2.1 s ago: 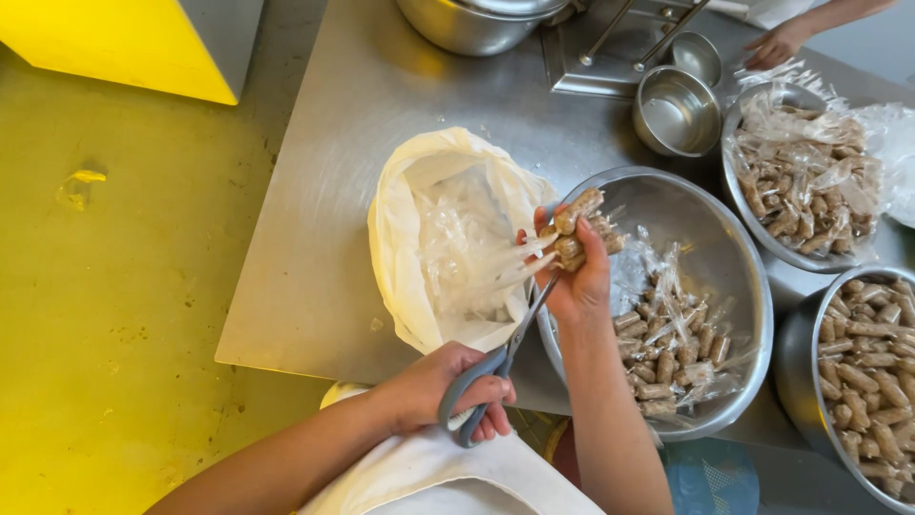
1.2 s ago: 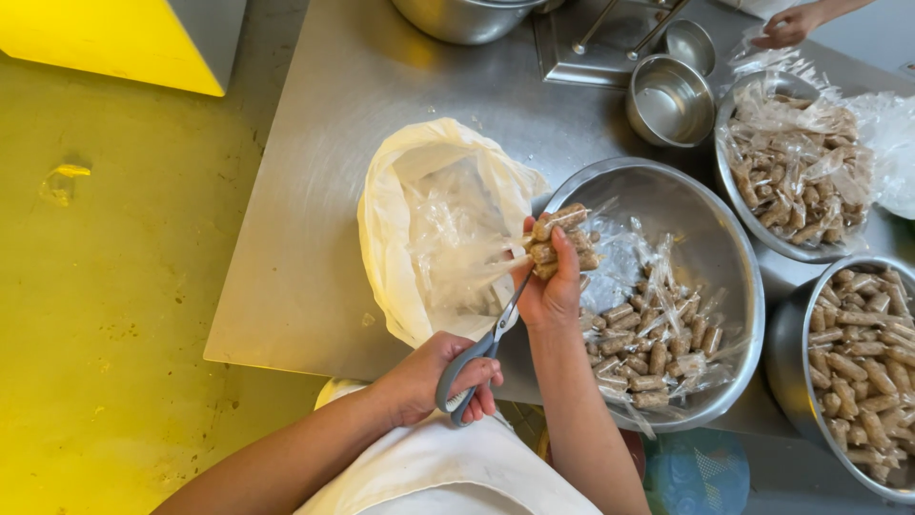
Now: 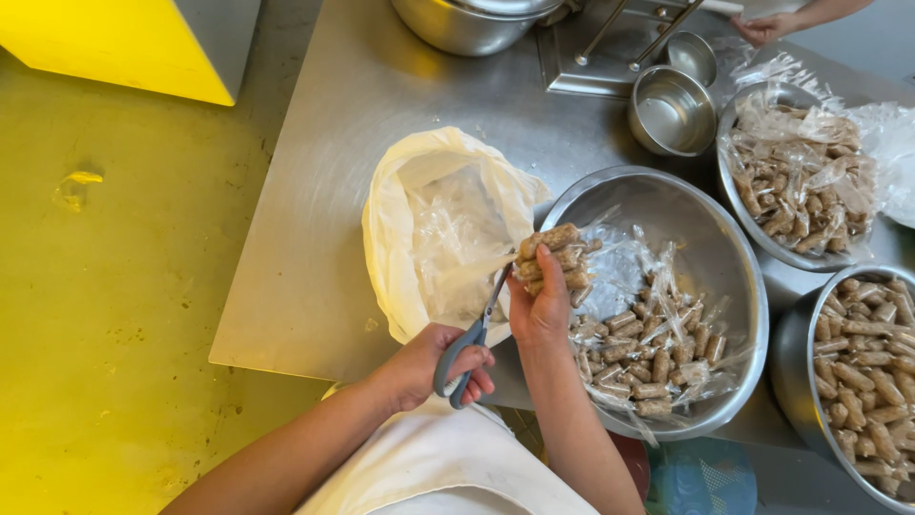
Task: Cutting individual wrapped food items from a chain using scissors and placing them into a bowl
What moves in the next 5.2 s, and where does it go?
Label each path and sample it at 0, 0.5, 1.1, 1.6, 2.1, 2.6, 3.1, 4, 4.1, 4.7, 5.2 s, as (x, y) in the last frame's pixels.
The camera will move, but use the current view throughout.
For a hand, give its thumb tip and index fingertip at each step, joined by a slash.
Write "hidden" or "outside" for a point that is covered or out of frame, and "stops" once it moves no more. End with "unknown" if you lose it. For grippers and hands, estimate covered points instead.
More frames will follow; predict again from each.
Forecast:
gray-handled scissors: (476, 335) (480, 333) (439, 314) (366, 286) (305, 263) (330, 203) (304, 233) (315, 240) (295, 249) (405, 251) (514, 254)
white plastic bag of wrapper scraps: (450, 239) (450, 239) (450, 239) (450, 239) (439, 235) (440, 225) (426, 243) stops
bunch of wrapped brown food rolls: (552, 259) (555, 262) (746, 331) hidden hidden hidden hidden hidden hidden hidden hidden
left hand: (488, 354)/(488, 368) (488, 356)/(493, 373) (448, 331)/(452, 346) (294, 239)/(299, 269) (335, 259)/(308, 235) (361, 238)/(334, 200) (331, 261)/(304, 228) (334, 235)/(325, 202) (307, 233)/(314, 205) (422, 227)/(412, 200) (520, 254)/(522, 222)
right hand: (541, 248)/(541, 243) (539, 253)/(547, 247) (763, 318)/(758, 322) (742, 294)/(771, 283) (509, 299)/(536, 263) (484, 281)/(479, 256) (451, 263)/(452, 223) (750, 375)/(769, 364) (802, 384)/(826, 379) (894, 338)/(898, 338) (700, 340)/(693, 338)

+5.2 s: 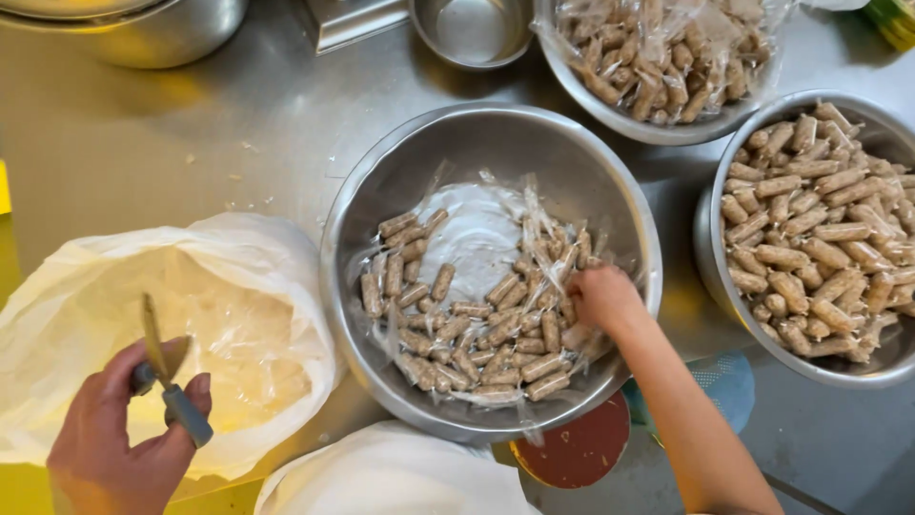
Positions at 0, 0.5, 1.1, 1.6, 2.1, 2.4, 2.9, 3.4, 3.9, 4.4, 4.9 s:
gray-handled scissors: (169, 386) (146, 427) (202, 407) (220, 409) (213, 416) (214, 412) (157, 461) (203, 468) (191, 467) (185, 459) (179, 463)
bunch of wrapped brown food rolls: hidden (578, 295) (456, 276) (477, 287) (429, 244) (468, 243) (489, 242) (298, 338) (265, 368) (257, 369) (264, 351)
left hand: (194, 372)/(165, 338) (172, 416)/(130, 398) (215, 414)/(184, 387) (229, 406)/(205, 381) (224, 412)/(198, 386) (225, 415)/(198, 388) (192, 502)/(195, 457) (201, 513)/(194, 513) (195, 511)/(189, 503) (189, 507)/(192, 502) (183, 511)/(184, 506)
right hand: (585, 291)/(580, 289) (574, 300)/(577, 311) (463, 295)/(446, 279) (482, 310)/(473, 277) (433, 269)/(421, 234) (491, 272)/(473, 259) (469, 260)/(476, 239) (287, 377)/(287, 325) (262, 398)/(254, 352) (265, 394)/(252, 355) (271, 364)/(261, 329)

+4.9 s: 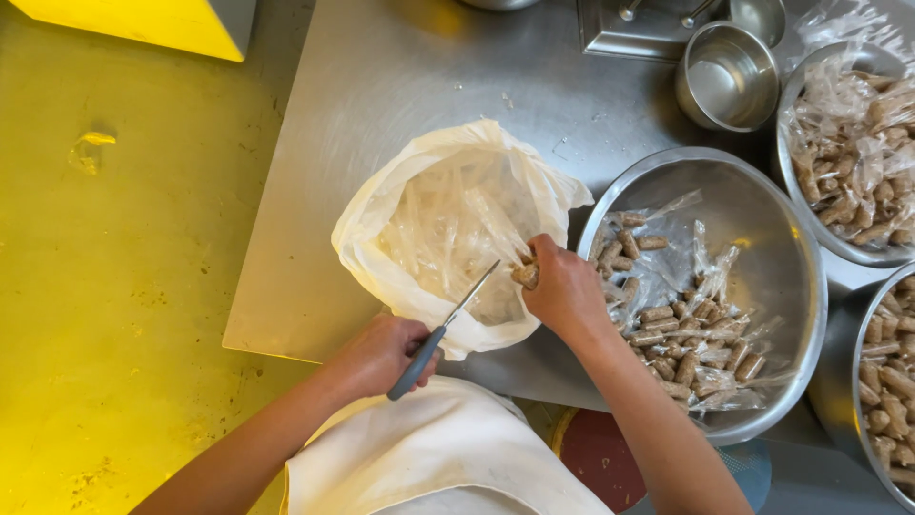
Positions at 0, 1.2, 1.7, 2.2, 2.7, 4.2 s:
gray-handled scissors: (440, 330) (486, 355) (478, 345) (471, 343) (475, 343) (451, 325)
bunch of wrapped brown food rolls: (526, 272) (579, 222) (571, 232) (562, 241) (563, 243) (592, 259)
left hand: (437, 370)/(431, 367) (492, 391)/(491, 402) (489, 376)/(486, 385) (481, 379)/(479, 383) (484, 375)/(482, 385) (461, 336)/(468, 351)
right hand: (530, 285)/(530, 253) (575, 211)/(581, 203) (561, 219)/(573, 210) (554, 228)/(566, 218) (558, 234)/(558, 221) (595, 252)/(604, 247)

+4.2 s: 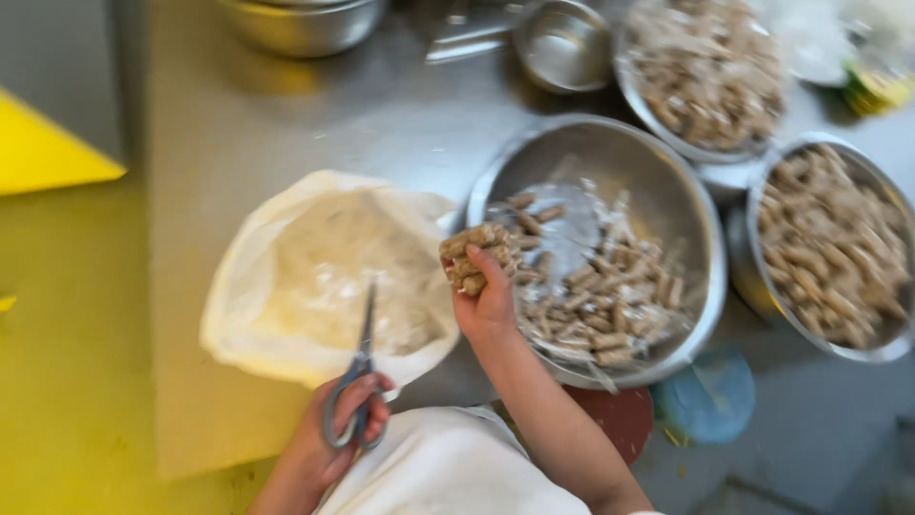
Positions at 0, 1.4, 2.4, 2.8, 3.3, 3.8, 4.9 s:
gray-handled scissors: (362, 369) (426, 317) (436, 313) (436, 310) (428, 314) (433, 324) (412, 370)
bunch of wrapped brown food rolls: hidden (543, 222) (512, 210) (591, 185) (637, 181) (543, 250) (498, 257)
left hand: (373, 376)/(388, 387) (442, 328)/(452, 335) (456, 323)/(460, 328) (457, 321)/(459, 325) (449, 328)/(452, 328) (455, 340)/(454, 339) (413, 409)/(406, 408)
right hand: (477, 249)/(484, 241) (554, 225)/(546, 206) (523, 210)/(520, 201) (575, 196)/(591, 193) (636, 184)/(631, 163) (542, 263)/(534, 242) (489, 287)/(489, 248)

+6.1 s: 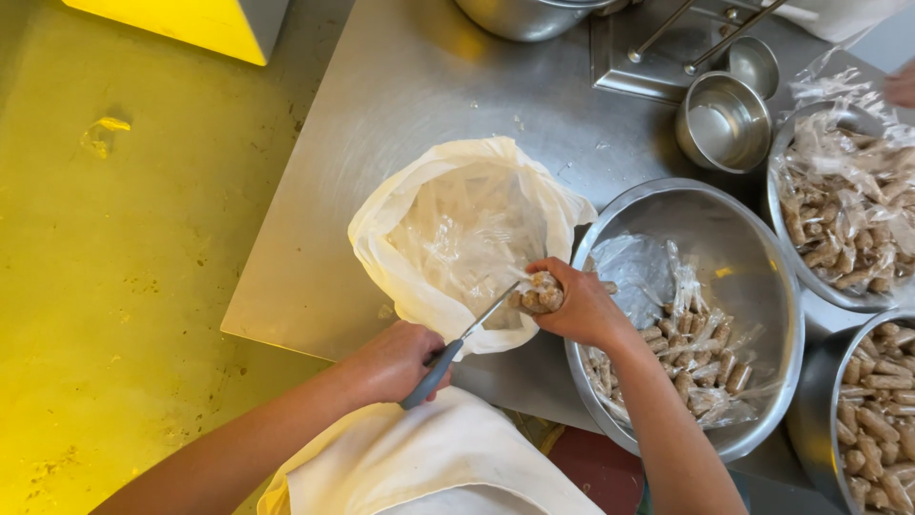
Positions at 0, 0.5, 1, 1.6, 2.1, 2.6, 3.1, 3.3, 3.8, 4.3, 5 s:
gray-handled scissors: (455, 346) (445, 340) (443, 351) (502, 363) (503, 361) (501, 361) (495, 353) (488, 364) (483, 352) (470, 349) (455, 316)
bunch of wrapped brown food rolls: (539, 293) (532, 289) (525, 287) (593, 231) (590, 246) (589, 251) (575, 259) (581, 256) (570, 267) (563, 261) (762, 370)
left hand: (450, 385)/(435, 390) (441, 378)/(428, 380) (439, 383)/(437, 388) (503, 395)/(505, 413) (512, 387)/(511, 404) (508, 389)/(511, 406) (503, 376)/(506, 394) (494, 392)/(496, 407) (491, 380)/(495, 396) (476, 378)/(479, 393) (464, 331)/(466, 345)
right hand: (535, 322)/(527, 274) (540, 317)/(531, 264) (536, 303)/(532, 279) (598, 227)/(589, 215) (598, 237)/(594, 220) (599, 247)/(597, 230) (581, 254)/(579, 234) (581, 249)/(585, 232) (562, 257)/(565, 242) (565, 251)/(567, 240) (800, 373)/(779, 362)

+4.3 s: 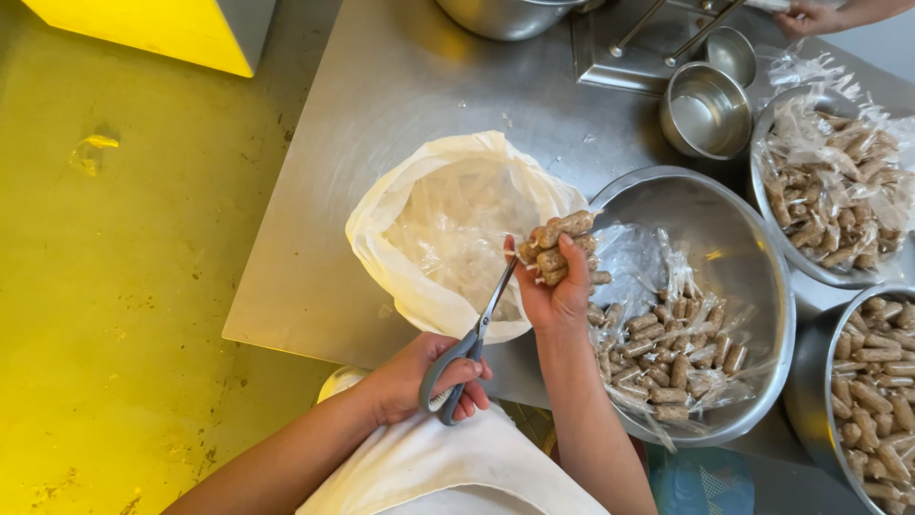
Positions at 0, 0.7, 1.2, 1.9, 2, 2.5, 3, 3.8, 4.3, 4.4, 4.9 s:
gray-handled scissors: (473, 338) (456, 308) (531, 304) (536, 309) (529, 309) (543, 318) (548, 318) (545, 320) (544, 322) (545, 325) (553, 345)
bunch of wrapped brown food rolls: (559, 248) (758, 346) hidden hidden hidden hidden hidden hidden hidden hidden hidden
bunch of wrapped brown food rolls: hidden hidden hidden (618, 316) (638, 296) (640, 305) (596, 273) (682, 268) (613, 280) (611, 285) (643, 279)
left hand: (480, 365)/(484, 379) (466, 322)/(468, 336) (540, 321)/(541, 335) (549, 326)/(549, 336) (544, 326)/(543, 337) (557, 333)/(553, 342) (562, 338)/(557, 344) (560, 341)/(555, 346) (559, 346)/(553, 346) (560, 348)/(554, 348) (550, 374)/(545, 368)
right hand: (560, 237)/(562, 227) (795, 346)/(774, 338) (708, 359)/(708, 369) (620, 321)/(610, 306) (631, 304)/(629, 296) (643, 314)/(638, 294) (602, 294)/(594, 273) (670, 290)/(679, 267) (604, 289)/(626, 283) (603, 296)/(625, 289) (621, 297)/(632, 270)

